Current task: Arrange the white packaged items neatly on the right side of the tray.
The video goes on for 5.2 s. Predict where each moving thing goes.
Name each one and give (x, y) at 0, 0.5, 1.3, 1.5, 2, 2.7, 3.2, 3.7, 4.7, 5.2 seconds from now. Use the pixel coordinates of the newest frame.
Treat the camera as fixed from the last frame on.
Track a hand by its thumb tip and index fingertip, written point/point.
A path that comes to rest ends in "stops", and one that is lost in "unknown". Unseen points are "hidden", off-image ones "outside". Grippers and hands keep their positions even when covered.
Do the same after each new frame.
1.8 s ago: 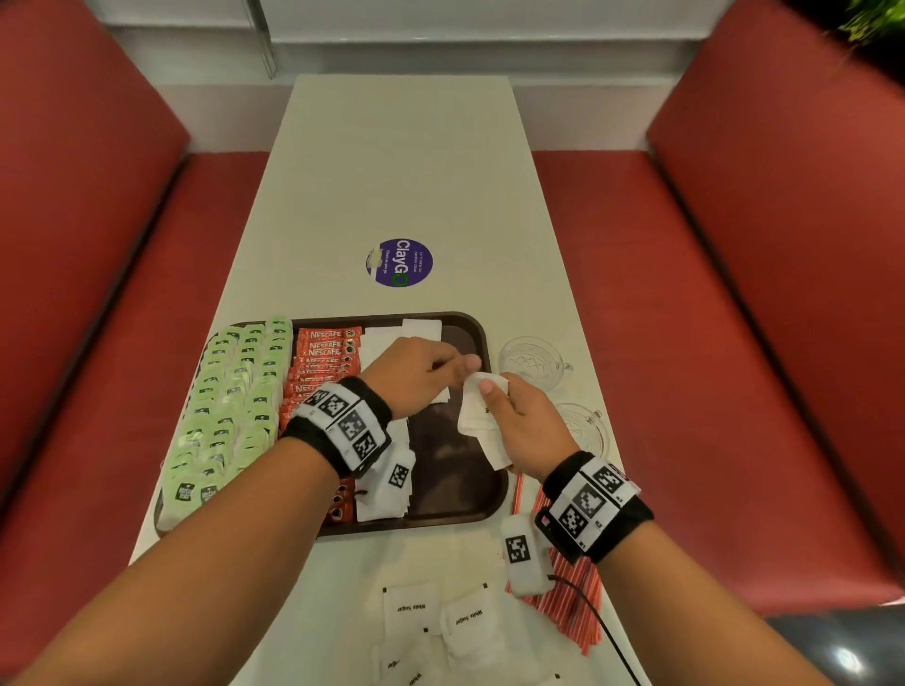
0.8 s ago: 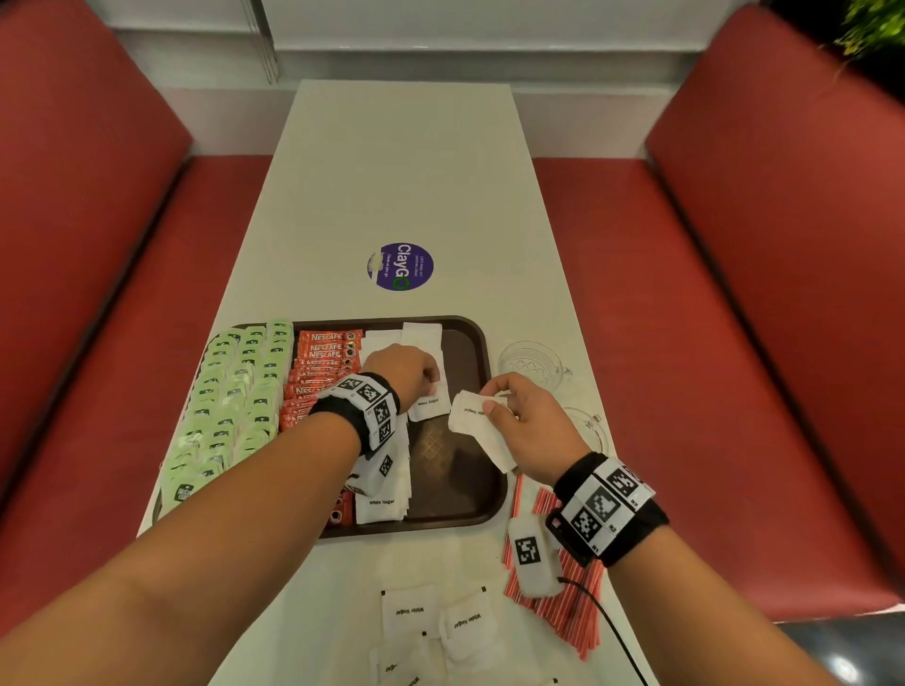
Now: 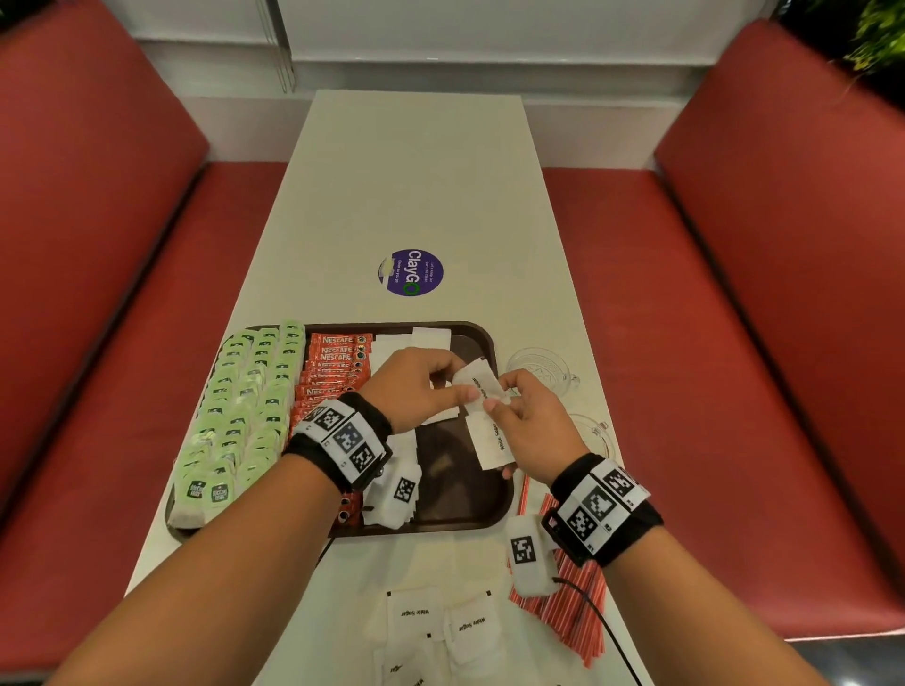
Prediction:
white sugar packet: (478, 382) (474, 387) (442, 418) (440, 415) (440, 415) hidden hidden hidden hidden hidden
white sugar packet: (491, 443) (496, 431) (498, 408) (484, 403) (453, 375) (449, 430) (441, 432) (432, 434) (432, 434) hidden
white sugar packet: (414, 612) (414, 612) (414, 612) (414, 612) (414, 612) (414, 612) (414, 612) (420, 608) (404, 504) (438, 435)
white sugar packet: (471, 624) (471, 624) (471, 624) (471, 624) (471, 624) (471, 624) (471, 624) (460, 636) (454, 512) (487, 458)
left hand: (476, 391)/(470, 387) (470, 384)/(476, 369) (442, 407)/(433, 393) (453, 385)/(439, 380) (450, 372)/(444, 368) (451, 426)/(464, 416) (454, 493)/(456, 481) (423, 622)/(432, 579) (422, 508)/(420, 500) (437, 431)/(429, 423)
right hand: (488, 395)/(493, 389) (480, 387)/(478, 393) (517, 395)/(511, 395) (502, 389)/(502, 391) (492, 399)/(494, 389) (473, 562)/(473, 528) (460, 636)/(455, 571) (471, 657)/(466, 591) (426, 512)/(432, 505) (484, 463)/(482, 448)

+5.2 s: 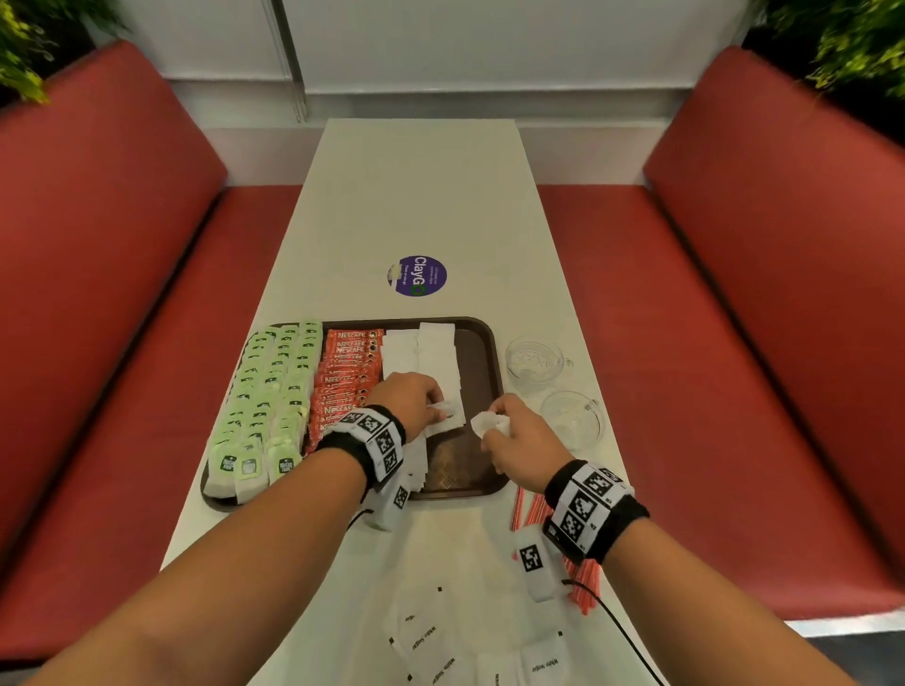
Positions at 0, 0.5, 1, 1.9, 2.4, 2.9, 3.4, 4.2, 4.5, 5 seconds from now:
white sugar packet: (489, 423) (478, 421) (488, 398) (449, 412) (453, 428) (448, 432) hidden hidden hidden hidden
white sugar packet: hidden (485, 438) (491, 418) (502, 391) (497, 410) (483, 404) (448, 441) stops
white sugar packet: (544, 662) (544, 662) (544, 662) (544, 662) (544, 662) (544, 662) (544, 662) (544, 662) (544, 662) (528, 652)
white sugar packet: (441, 668) (441, 668) (441, 668) (441, 668) (441, 668) (441, 668) (441, 668) (441, 668) (441, 668) (443, 643)
left hand: (444, 410)/(437, 403) (443, 410)/(442, 383) (478, 401)/(465, 407) (441, 400)/(440, 399) (453, 431)/(454, 415) (481, 401)/(477, 400) (442, 431)/(435, 422) (460, 490)/(458, 476) (449, 650)/(457, 600) (446, 670)/(453, 625)
right hand: (487, 430)/(485, 418) (480, 424)/(480, 417) (491, 390)/(491, 390) (497, 397)/(500, 393) (496, 399)/(491, 405) (479, 398)/(489, 397) (483, 488)/(479, 489) (470, 534)/(473, 494) (504, 651)/(501, 590) (507, 652)/(490, 607)

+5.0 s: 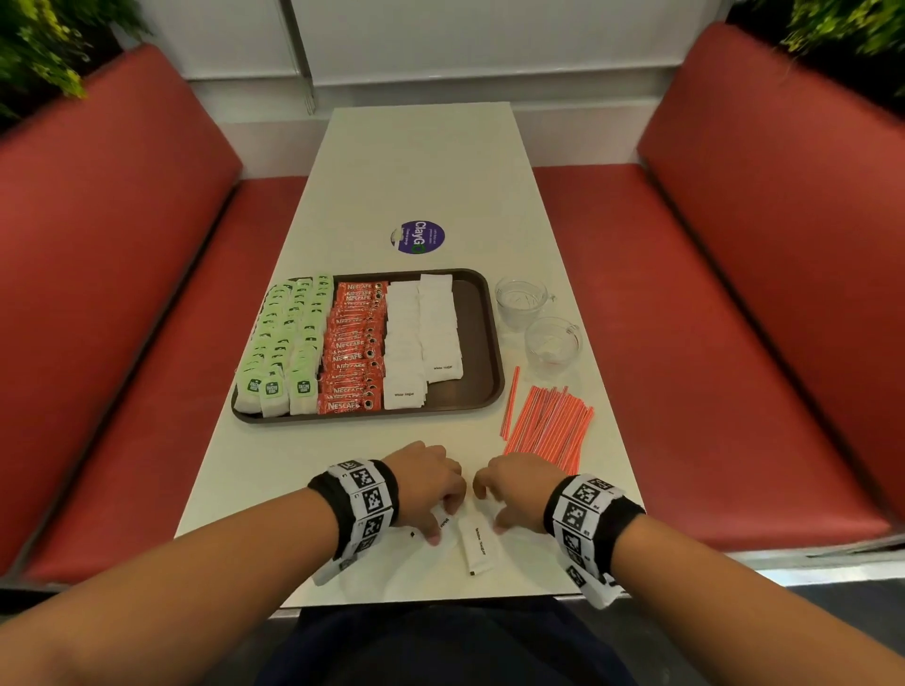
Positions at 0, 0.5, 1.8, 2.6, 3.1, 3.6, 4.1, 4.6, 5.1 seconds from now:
white sugar packet: (518, 536) (496, 499) (477, 380) (451, 385) (444, 382) (444, 382) hidden hidden hidden
white sugar packet: (478, 542) (478, 542) (478, 542) (478, 542) (478, 542) (468, 518) (472, 492) (480, 447) (467, 397)
white sugar packet: (441, 522) (449, 483) (445, 368) hidden hidden hidden hidden hidden hidden
white sugar packet: (418, 458) (418, 458) (418, 458) (418, 458) (418, 458) (419, 467) (434, 367) (447, 369) hidden
left hand: (443, 538)/(450, 507) (442, 495)/(449, 478) (466, 344)/(459, 351) (443, 393)/(442, 378) (431, 452)/(435, 434) (421, 490)/(436, 465) (431, 381)/(438, 364) (451, 392)/(451, 367) (464, 370)/(460, 363)
right hand: (496, 525)/(482, 494) (506, 507)/(486, 475) (485, 370)/(491, 376) (468, 381)/(466, 382) (451, 469)/(460, 439) (472, 521)/(473, 494) (475, 479)/(476, 477) (487, 437)/(479, 435) (461, 386)/(471, 362)

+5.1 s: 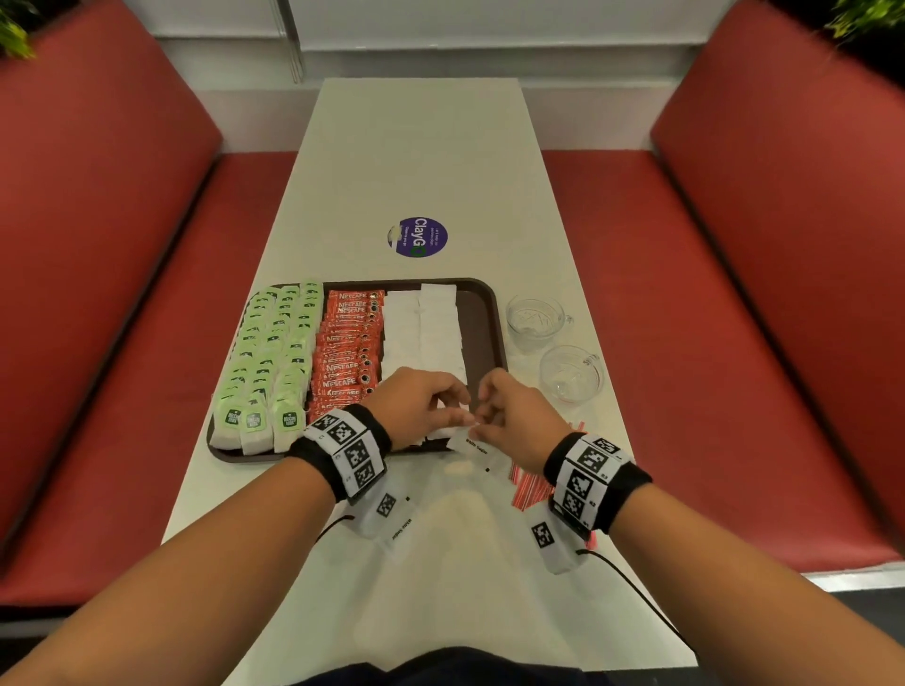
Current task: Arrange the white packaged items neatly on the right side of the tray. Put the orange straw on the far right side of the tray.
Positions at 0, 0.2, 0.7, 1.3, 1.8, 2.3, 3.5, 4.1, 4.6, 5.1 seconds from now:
white sugar packet: (475, 446) (455, 421) (448, 424) (442, 425) hidden hidden hidden hidden hidden hidden
white sugar packet: (400, 529) (400, 529) (400, 529) (397, 528) (437, 454) (401, 410) hidden hidden hidden hidden
bunch of orange straws: (529, 488) (529, 488) (529, 488) (529, 488) (529, 488) (529, 488) (529, 488) (616, 492) (608, 499) (535, 517)
bunch of orange straws: (580, 521) (580, 521) (580, 521) (580, 521) (580, 521) (580, 521) (580, 521) (620, 507) (581, 501) (510, 524)
left hand: (472, 413)/(468, 402) (442, 412)/(450, 394) (443, 420)/(440, 398) (418, 512)/(398, 479) (435, 461)/(441, 442) (399, 407)/(395, 401) (530, 433)/(513, 431) (586, 470)/(551, 435) (564, 495)/(549, 464) (503, 501)/(493, 477)
right hand: (469, 431)/(481, 404) (469, 403)/(474, 383) (467, 431)/(471, 404) (458, 432)/(467, 415) (437, 483)/(454, 467) (441, 427)/(457, 408) (576, 453)/(558, 446) (600, 501)/(585, 417) (565, 501)/(565, 455) (513, 503)/(522, 484)

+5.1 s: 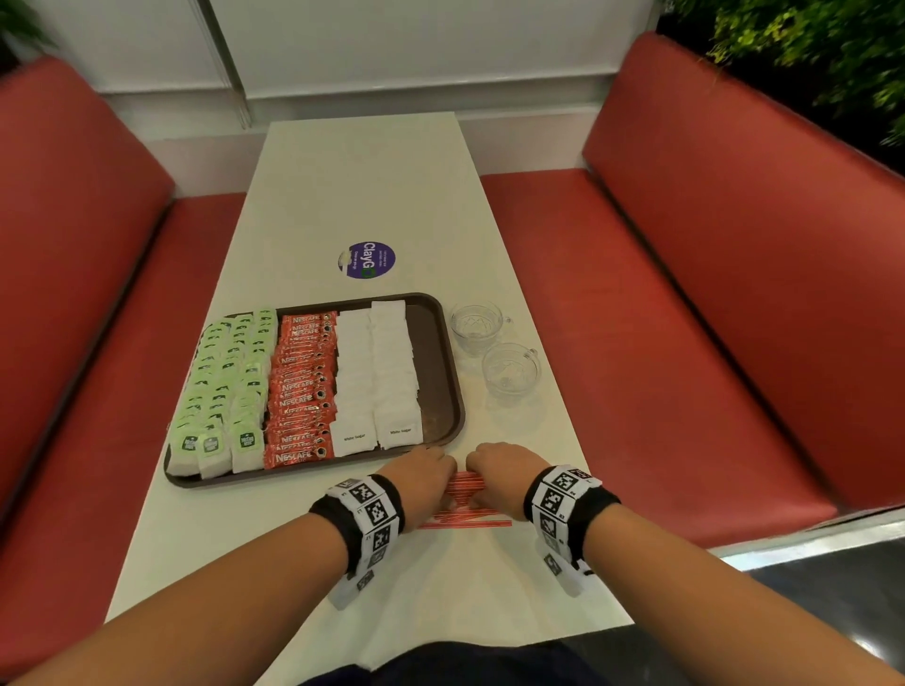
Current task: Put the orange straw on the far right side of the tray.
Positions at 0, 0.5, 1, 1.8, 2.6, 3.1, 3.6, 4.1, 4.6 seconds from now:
bunch of orange straws: (464, 485) (455, 480) (456, 473) (433, 400) (402, 363) (398, 385) (415, 325) (426, 345) (420, 338)
left hand: (459, 494)/(449, 474) (454, 485)/(445, 468) (452, 478)/(444, 466) (443, 407)/(438, 390) (429, 378)/(413, 379) (421, 412)/(397, 419) (427, 338)/(407, 344) (431, 340)/(415, 338) (438, 388)/(418, 349)
right hand: (468, 495)/(477, 476) (464, 478)/(470, 475) (473, 476)/(469, 471) (435, 373)/(446, 402) (426, 342)/(441, 375) (413, 345)/(421, 369) (460, 417)/(463, 415) (448, 426)/(455, 426) (446, 426)/(454, 425)

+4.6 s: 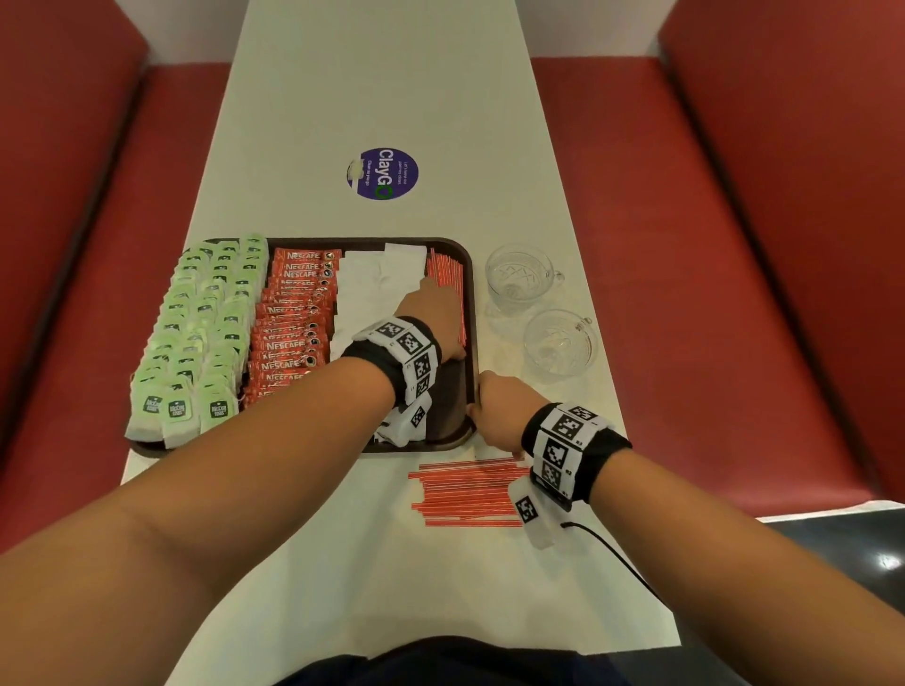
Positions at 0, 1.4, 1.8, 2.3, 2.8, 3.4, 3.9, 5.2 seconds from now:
bunch of orange straws: (468, 494) (497, 483) (490, 480) (483, 458) (476, 407) (443, 385) (448, 364) (461, 361)
left hand: (465, 354)/(443, 301) (478, 493)/(466, 476) (473, 487)/(467, 475) (473, 481)/(457, 463) (470, 434)/(463, 398) (469, 413)/(450, 369) (457, 333)/(452, 355) (460, 375)/(444, 370)
right hand: (472, 403)/(480, 398) (500, 491)/(515, 489) (504, 491)/(501, 483) (478, 481)/(483, 466) (463, 392)/(478, 403) (458, 356)/(484, 401) (456, 328)/(479, 374) (471, 405)/(483, 392)

